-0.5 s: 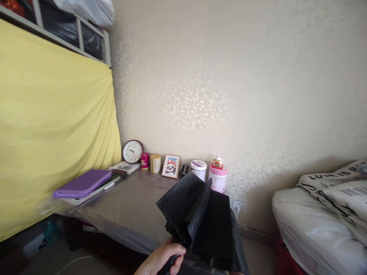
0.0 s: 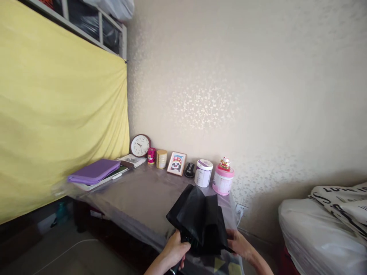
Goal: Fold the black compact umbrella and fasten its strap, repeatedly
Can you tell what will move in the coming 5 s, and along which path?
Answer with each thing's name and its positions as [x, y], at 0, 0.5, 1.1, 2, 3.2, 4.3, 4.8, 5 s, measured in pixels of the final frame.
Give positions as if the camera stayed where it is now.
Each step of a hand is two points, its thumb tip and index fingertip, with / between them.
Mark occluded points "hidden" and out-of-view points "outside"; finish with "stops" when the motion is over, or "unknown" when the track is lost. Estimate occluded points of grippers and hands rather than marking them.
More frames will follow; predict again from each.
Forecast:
black compact umbrella: [196, 219] [198, 230] [200, 235] [201, 237] [199, 234] stops
left hand: [190, 245]/[189, 236] [183, 253]/[183, 235] [187, 258]/[184, 229] [186, 268]/[187, 240] [186, 270]/[192, 234] [189, 265]/[186, 238] stops

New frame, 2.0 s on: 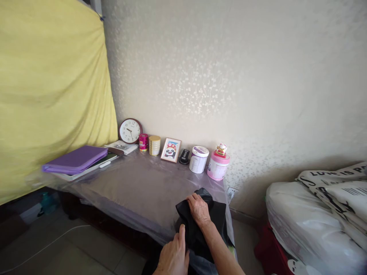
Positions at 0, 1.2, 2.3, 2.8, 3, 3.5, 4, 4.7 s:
left hand: [182, 251]/[183, 225] [182, 252]/[188, 220] [185, 249]/[182, 223] [185, 250]/[182, 223] [184, 250]/[182, 223] [185, 247]/[181, 224] [189, 247]/[192, 221] [180, 261]/[191, 221]
right hand: [190, 199]/[187, 201] [196, 205]/[192, 199] [230, 221]/[229, 220] unknown

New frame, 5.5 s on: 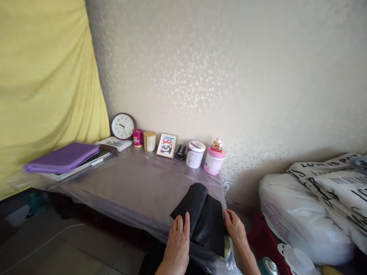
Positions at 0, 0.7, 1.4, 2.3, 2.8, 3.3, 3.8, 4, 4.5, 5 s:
left hand: [175, 244]/[187, 215] [177, 250]/[185, 215] [180, 243]/[182, 220] [182, 250]/[189, 216] [180, 251]/[187, 214] [176, 248]/[187, 214] [176, 243]/[184, 210] [177, 243]/[183, 210] [177, 247]/[185, 212] [180, 247]/[186, 217]

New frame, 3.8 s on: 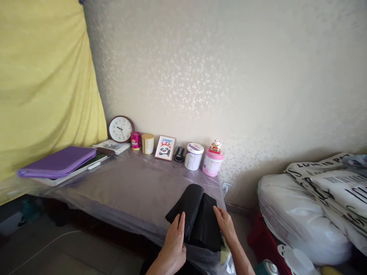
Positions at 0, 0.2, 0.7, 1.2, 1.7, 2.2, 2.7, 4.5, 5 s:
black compact umbrella: [194, 214] [194, 214] [193, 213] [190, 214] [189, 214] [190, 212] [190, 214] [199, 207] [193, 211]
left hand: [176, 248]/[183, 214] [177, 247]/[183, 213] [177, 252]/[184, 215] [179, 251]/[185, 220] [179, 246]/[185, 218] [181, 243]/[187, 218] [175, 251]/[186, 217] [182, 238]/[181, 209] unknown
right hand: [215, 207]/[213, 211] [217, 208]/[215, 211] [205, 193]/[203, 194] [190, 191]/[191, 188] [186, 195]/[184, 192] [186, 207]/[180, 205] [190, 195]/[185, 194] unknown

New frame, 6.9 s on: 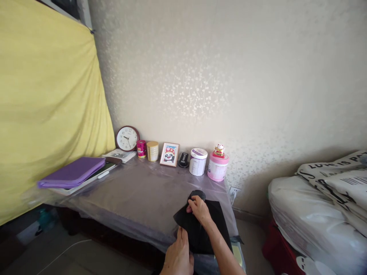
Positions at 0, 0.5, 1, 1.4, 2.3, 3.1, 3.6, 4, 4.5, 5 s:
left hand: [186, 259]/[185, 226] [193, 259]/[196, 223] [186, 267]/[194, 226] [185, 266]/[190, 224] [187, 258]/[191, 221] [186, 261]/[191, 223] [189, 253]/[186, 226] [198, 249]/[200, 223] [191, 255]/[194, 224] [188, 263]/[193, 223]
right hand: [190, 200]/[189, 200] [188, 205]/[184, 205] [190, 207]/[185, 208] [197, 193]/[194, 192] [221, 217]/[221, 217] [198, 199]/[197, 200] [189, 202]/[190, 200] [187, 204]/[186, 205] [191, 210]/[185, 210] [198, 190]/[196, 189]

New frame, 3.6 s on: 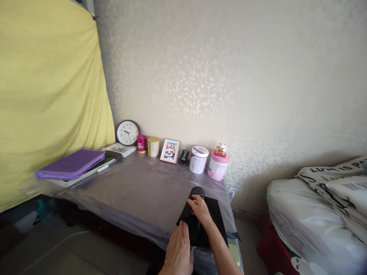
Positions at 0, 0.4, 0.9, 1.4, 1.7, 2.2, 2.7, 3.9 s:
left hand: [187, 250]/[185, 223] [197, 247]/[199, 221] [190, 252]/[194, 221] [186, 259]/[192, 221] [182, 254]/[193, 220] [183, 255]/[190, 219] [186, 255]/[190, 219] [193, 245]/[196, 220]
right hand: [189, 199]/[190, 198] [188, 201]/[186, 202] [191, 208]/[185, 208] [199, 188]/[196, 187] [219, 198]/[217, 199] [217, 215]/[217, 216] [202, 199]/[200, 200] [188, 201]/[186, 201]

